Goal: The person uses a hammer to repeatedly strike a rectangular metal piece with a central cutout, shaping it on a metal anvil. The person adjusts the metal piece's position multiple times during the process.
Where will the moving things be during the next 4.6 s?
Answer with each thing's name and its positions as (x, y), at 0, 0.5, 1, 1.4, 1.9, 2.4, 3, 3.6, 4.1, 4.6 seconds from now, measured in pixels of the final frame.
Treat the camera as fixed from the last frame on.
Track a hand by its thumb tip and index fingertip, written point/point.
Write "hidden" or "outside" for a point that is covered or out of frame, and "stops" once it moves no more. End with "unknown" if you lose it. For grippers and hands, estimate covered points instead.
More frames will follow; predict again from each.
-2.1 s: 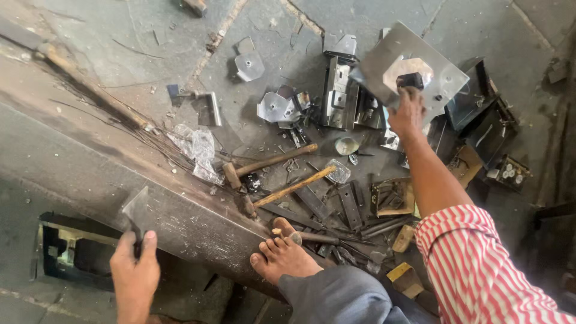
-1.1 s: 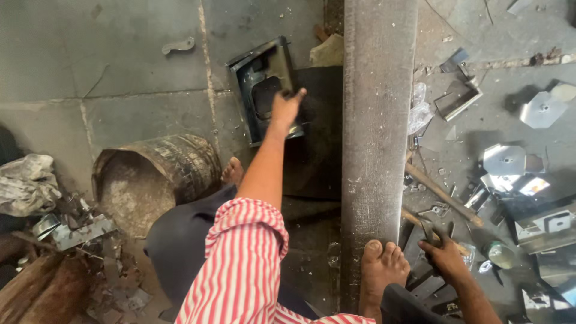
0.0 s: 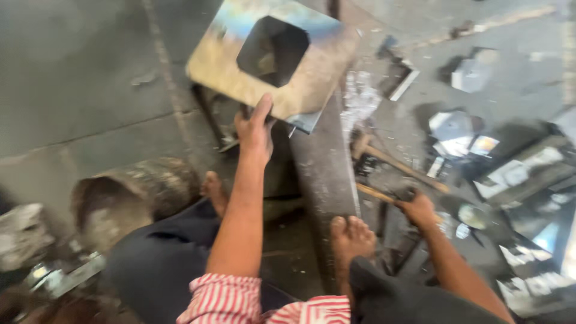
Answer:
heat-tinted steel plate with octagonal cutout: (273, 52) (311, 73) (278, 134) (281, 123) (280, 122) (278, 121) (278, 121) (275, 158) (290, 161) (295, 156)
hammer with yellowish wooden handle: (389, 198) (384, 197) (390, 203) (384, 122) (341, 110) (339, 109) (352, 104) (403, 148) (400, 162) (400, 162)
left hand: (266, 99)/(258, 92) (335, 130)/(318, 101) (326, 140)/(307, 143) (327, 133)/(310, 127) (325, 131)/(310, 126) (325, 129)/(309, 122) (325, 132)/(310, 127) (323, 166)/(301, 161) (337, 173)/(317, 162) (335, 150)/(312, 146)
right hand: (395, 203)/(409, 191) (395, 194)/(389, 178) (382, 202)/(387, 196) (403, 143)/(407, 108) (370, 124)/(357, 97) (371, 124)/(361, 102) (380, 122)/(369, 94) (397, 154)/(395, 145) (364, 220)/(373, 212) (396, 213)/(400, 204)

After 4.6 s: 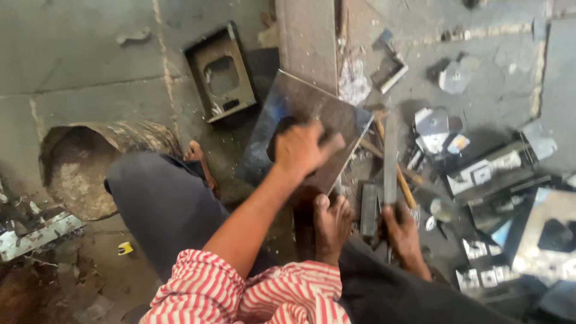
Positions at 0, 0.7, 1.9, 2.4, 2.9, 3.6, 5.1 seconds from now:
heat-tinted steel plate with octagonal cutout: (300, 144) (300, 162) (293, 163) (295, 163) (298, 160) (296, 156) (295, 164)
long flat metal file: (391, 171) (365, 153) (356, 155) (360, 162) (372, 130) (364, 121) (356, 166)
left hand: (339, 142)/(316, 137) (291, 119)/(271, 123) (304, 93)/(268, 78) (304, 93)/(270, 80) (306, 97)/(272, 84) (302, 93)/(268, 81) (300, 94)/(269, 81)
right hand: (382, 210)/(385, 202) (367, 186)/(374, 181) (370, 184)/(372, 162) (371, 187)/(374, 166) (395, 148)/(397, 162) (384, 149)/(383, 137) (371, 185)/(366, 199)

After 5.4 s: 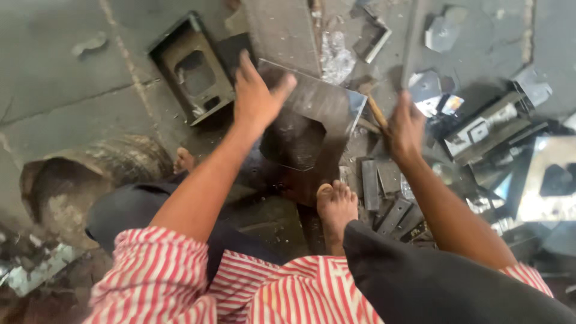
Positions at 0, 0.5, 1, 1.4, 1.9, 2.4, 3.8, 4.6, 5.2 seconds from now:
long flat metal file: (411, 59) (359, 101) (360, 100) (375, 117) (366, 107) (357, 107) (339, 79) (358, 91) (370, 126)
left hand: (294, 79)/(240, 47) (275, 111)/(304, 76) (300, 90)/(268, 83) (304, 95)/(271, 86) (297, 91)/(267, 91) (301, 93)/(265, 86) (309, 94)/(250, 56) (310, 96)/(247, 54) (306, 94)/(244, 51)
right hand: (407, 87)/(396, 106) (372, 136)/(381, 131) (385, 132)/(384, 107) (408, 163)/(406, 140) (396, 139)/(393, 117) (373, 125)/(369, 101) (358, 95)/(353, 78) (375, 99)/(370, 103) (374, 108)/(363, 117)

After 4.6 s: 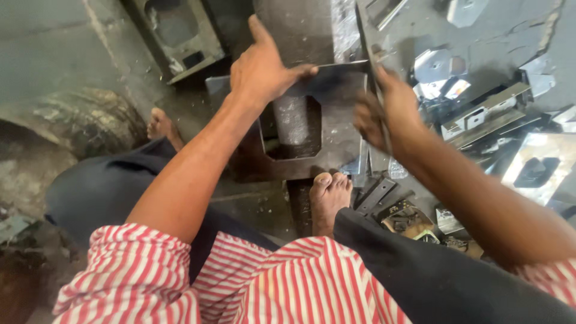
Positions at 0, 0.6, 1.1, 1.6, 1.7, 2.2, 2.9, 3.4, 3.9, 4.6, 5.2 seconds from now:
heat-tinted steel plate with octagonal cutout: (291, 127) (289, 121) (288, 122) (289, 123) (290, 117) (293, 117) (293, 120) (289, 133) (292, 143) (291, 135) (292, 140)
long flat metal file: (372, 72) (382, 115) (363, 83) (354, 80) (370, 32) (527, 10) (356, 86) (372, 118) (374, 122) (374, 65) (473, 113)
left hand: (315, 73)/(244, 12) (311, 69)/(240, 9) (312, 70)/(243, 7) (310, 66)/(240, 10) (314, 65)/(242, 4) (350, 126)/(326, 107) (284, 169)/(288, 158) (290, 35)/(257, 25) (299, 48)/(254, 29) (295, 48)/(255, 30) (299, 48)/(264, 32)
right hand: (390, 83)/(383, 88) (389, 94)/(375, 104) (393, 99)/(393, 128) (377, 99)/(380, 121) (387, 46)/(380, 81) (538, 36)/(461, 78) (369, 136)/(371, 143) (384, 176)/(397, 152) (385, 179)/(395, 152) (380, 131)/(392, 112) (482, 130)/(468, 113)

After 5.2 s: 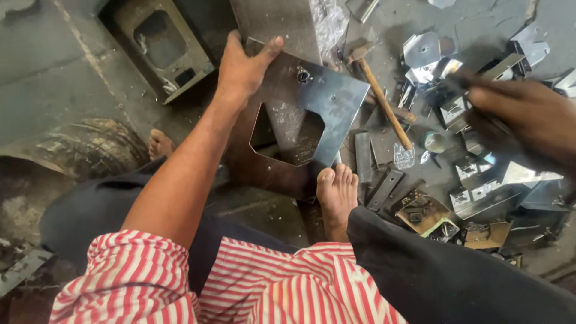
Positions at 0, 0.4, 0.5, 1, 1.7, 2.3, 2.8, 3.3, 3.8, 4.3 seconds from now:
heat-tinted steel plate with octagonal cutout: (288, 133) (284, 132) (287, 128) (290, 141) (286, 127) (285, 121) (274, 119) (281, 134) (278, 129) (281, 136)
long flat metal file: (464, 83) (386, 88) (401, 90) (365, 54) (350, 126) (385, 36) (401, 65) (370, 108) (372, 103) (367, 104)
left hand: (284, 40)/(249, 32) (278, 39)/(248, 30) (277, 42)/(250, 35) (281, 41)/(250, 31) (278, 38)/(249, 28) (280, 38)/(236, 19) (260, 109)/(272, 54) (292, 81)/(260, 66) (291, 79)/(255, 70) (292, 80)/(254, 66)
right hand: (474, 97)/(460, 84) (420, 101)/(434, 124) (433, 109)/(430, 121) (379, 83)/(382, 65) (364, 141)/(363, 154) (390, 72)/(379, 94) (403, 104)/(405, 106) (398, 145)/(398, 122) (405, 149)/(403, 124) (389, 132)/(387, 105)

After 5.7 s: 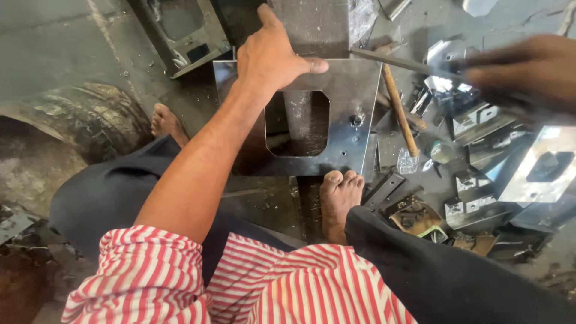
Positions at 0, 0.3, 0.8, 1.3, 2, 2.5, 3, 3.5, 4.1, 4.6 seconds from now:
heat-tinted steel plate with octagonal cutout: (297, 123) (295, 120) (297, 120) (293, 119) (291, 115) (291, 123) (258, 122) (536, 136) outside outside
long flat metal file: (423, 68) (409, 65) (377, 48) (395, 70) (370, 80) (364, 84) (432, 44) (396, 114) (406, 113) (411, 114)
left hand: (319, 69)/(253, 8) (322, 66)/(254, 3) (325, 65)/(262, 15) (323, 65)/(260, 12) (321, 61)/(254, 6) (318, 64)/(251, 5) (259, 90)/(259, 42) outside/(570, 46) outside (238, 14)/(195, 12)
right hand: (442, 99)/(446, 102) (436, 74)/(441, 71) (393, 71)/(394, 46) (407, 67)/(392, 72) (402, 103)/(396, 125) (390, 103)/(389, 97) (416, 97)/(420, 97) (384, 162)/(393, 162) (397, 147)/(404, 149) (403, 146)/(413, 144)

